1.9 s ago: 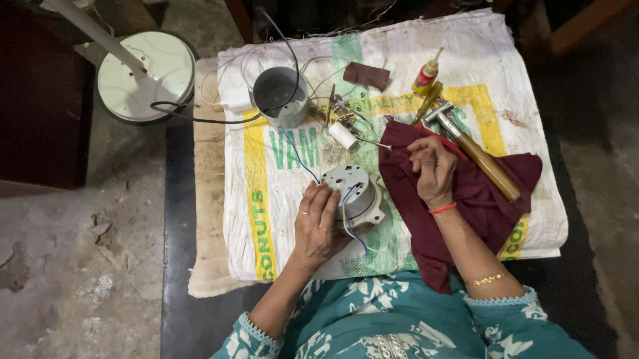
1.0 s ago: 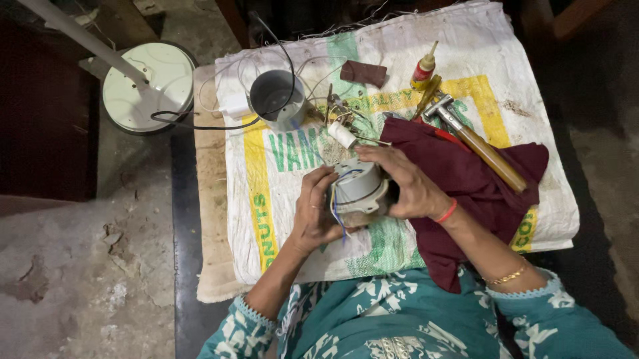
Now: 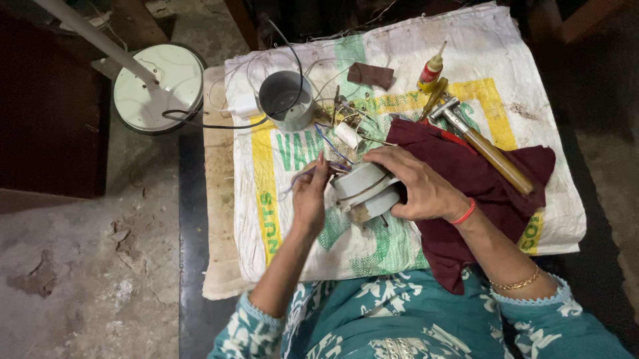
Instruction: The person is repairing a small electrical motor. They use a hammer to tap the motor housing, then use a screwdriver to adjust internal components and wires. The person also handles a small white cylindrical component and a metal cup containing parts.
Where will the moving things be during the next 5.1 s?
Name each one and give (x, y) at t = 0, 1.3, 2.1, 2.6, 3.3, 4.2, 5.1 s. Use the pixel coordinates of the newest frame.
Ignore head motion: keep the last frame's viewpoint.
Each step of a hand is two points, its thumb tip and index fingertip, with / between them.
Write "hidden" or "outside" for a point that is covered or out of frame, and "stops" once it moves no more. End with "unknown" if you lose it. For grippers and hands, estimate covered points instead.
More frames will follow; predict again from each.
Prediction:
grey electric motor with wires: (365, 191) (370, 206) (376, 196) (347, 170) stops
long thin metal bolt: (377, 142) (377, 142) (377, 142) (376, 142) (399, 179) (375, 191) (380, 189)
left hand: (326, 161)/(340, 166) (390, 232)/(356, 205) (380, 226)/(371, 164) (350, 184)/(329, 141) (347, 181)/(333, 137) (349, 181)/(333, 137) (354, 183)/(337, 139)
right hand: (391, 205)/(366, 158) (394, 227)/(389, 177) (397, 210)/(394, 142) (395, 145)/(398, 135) (408, 190)/(416, 195) (385, 208)/(394, 213) (385, 200)/(394, 206)

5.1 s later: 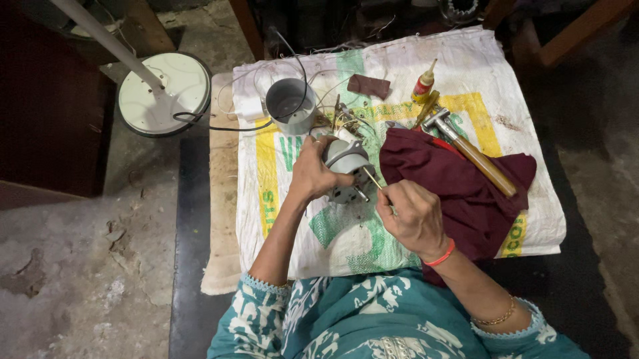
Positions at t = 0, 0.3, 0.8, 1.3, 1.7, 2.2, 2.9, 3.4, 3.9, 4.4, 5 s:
left hand: (350, 180)/(334, 140) (352, 181)/(335, 141) (353, 181)/(335, 141) (354, 181)/(336, 140) (352, 181)/(335, 140) (354, 179)/(336, 138) (362, 184)/(336, 144) stops
right hand: (379, 193)/(388, 198) (383, 189)/(391, 191) (382, 189)/(388, 187) (380, 182)/(386, 188) (383, 179)/(384, 187) (384, 177)/(383, 186) (385, 184)/(385, 183) (387, 186)/(388, 180) (388, 184)/(389, 183) (389, 180)/(388, 186) (388, 183)/(384, 192)

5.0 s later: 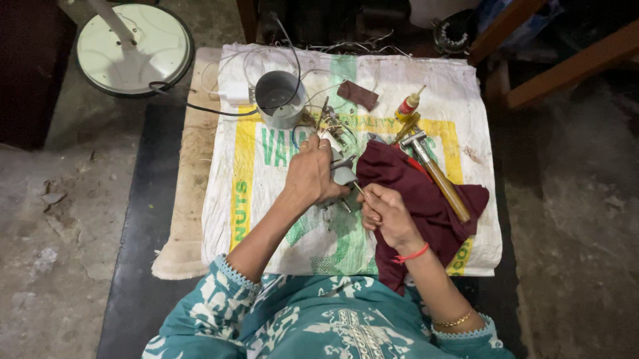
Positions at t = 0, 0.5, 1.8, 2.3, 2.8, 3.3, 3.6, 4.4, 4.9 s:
grey electric motor with wires: (337, 174) (342, 171) (350, 178) (355, 182) (354, 184) (348, 182) (349, 183) (354, 187) (355, 188)
long thin metal bolt: (359, 189) (364, 188) (377, 178) (378, 181) (378, 183) (378, 186) (373, 185) (375, 193) hidden
left hand: (345, 191)/(323, 152) (348, 188)/(328, 152) (362, 167)/(371, 155) (371, 178)/(373, 161) (364, 189)/(366, 159) (362, 191)/(363, 158) (363, 189)/(361, 157) (366, 196)/(367, 163) (364, 203)/(370, 166)
right hand: (368, 193)/(362, 201) (373, 193)/(364, 202) (379, 181)/(377, 186) (344, 213)/(385, 165) (340, 211)/(370, 167) (376, 197)/(376, 175) (377, 187)/(379, 186) (378, 191)/(377, 189) (380, 193)/(381, 179)

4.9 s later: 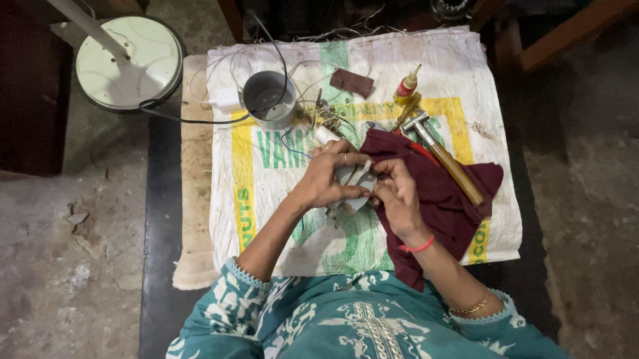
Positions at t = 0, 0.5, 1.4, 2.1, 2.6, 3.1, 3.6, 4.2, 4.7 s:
grey electric motor with wires: (352, 183) (360, 176) (355, 169) (359, 171) (350, 167) (353, 165) (357, 187) (349, 181) (344, 178)
long thin metal bolt: hidden hidden (384, 180) (384, 183) (371, 190) (375, 186) (374, 192) stops
left hand: (363, 198)/(366, 158) (363, 195)/(376, 149) (365, 191)/(339, 143) (369, 194)/(347, 143) (349, 193)/(346, 143) (355, 190)/(349, 142) (363, 211)/(348, 157) (358, 205)/(335, 155) (356, 202)/(330, 153)
right hand: (379, 185)/(380, 170) (376, 187)/(382, 161) (386, 183)/(388, 180) (384, 183)/(384, 193) (369, 196)/(374, 206) (372, 190)/(380, 195) (379, 205)/(375, 214) (378, 193)/(372, 207) (373, 195)/(380, 197)

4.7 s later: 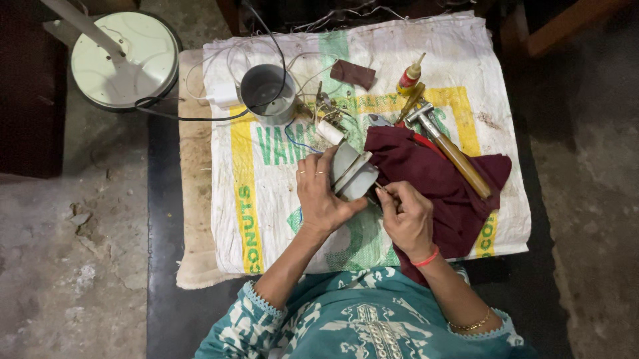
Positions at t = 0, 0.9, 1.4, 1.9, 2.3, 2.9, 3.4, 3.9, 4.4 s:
grey electric motor with wires: (350, 173) (366, 170) (369, 185) (364, 184) (361, 185) (364, 185) (358, 181) stops
left hand: (362, 197)/(335, 147) (371, 194)/(371, 137) (362, 213)/(377, 166) (358, 217)/(369, 160) (346, 216)/(364, 156) (346, 216)/(355, 157) (338, 209)/(350, 152) (335, 207)/(350, 152) (334, 212)/(352, 157)
right hand: (380, 189)/(388, 192) (395, 185)/(391, 183) (397, 191)/(393, 189) (366, 224)/(382, 157) (365, 213)/(373, 157) (370, 214)/(371, 161) (391, 189)/(389, 168) (394, 173)/(388, 182) (389, 180)/(393, 185)

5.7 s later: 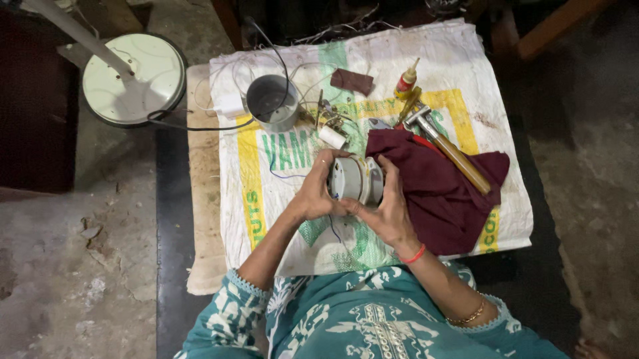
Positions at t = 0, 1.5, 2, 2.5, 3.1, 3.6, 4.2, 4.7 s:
grey cup-shaped cover with black cord: (273, 102) (273, 102) (273, 102) (273, 102) (294, 93) (297, 116) (267, 113) (267, 115)
left hand: (345, 210)/(346, 156) (259, 141)/(252, 137) (259, 140)/(253, 136) (271, 137)/(249, 115) (277, 131)/(248, 102) (296, 148)/(257, 116) (282, 144)/(243, 123) (285, 141)/(243, 126)
right hand: (344, 201)/(382, 156) (543, 262)/(569, 210) unknown

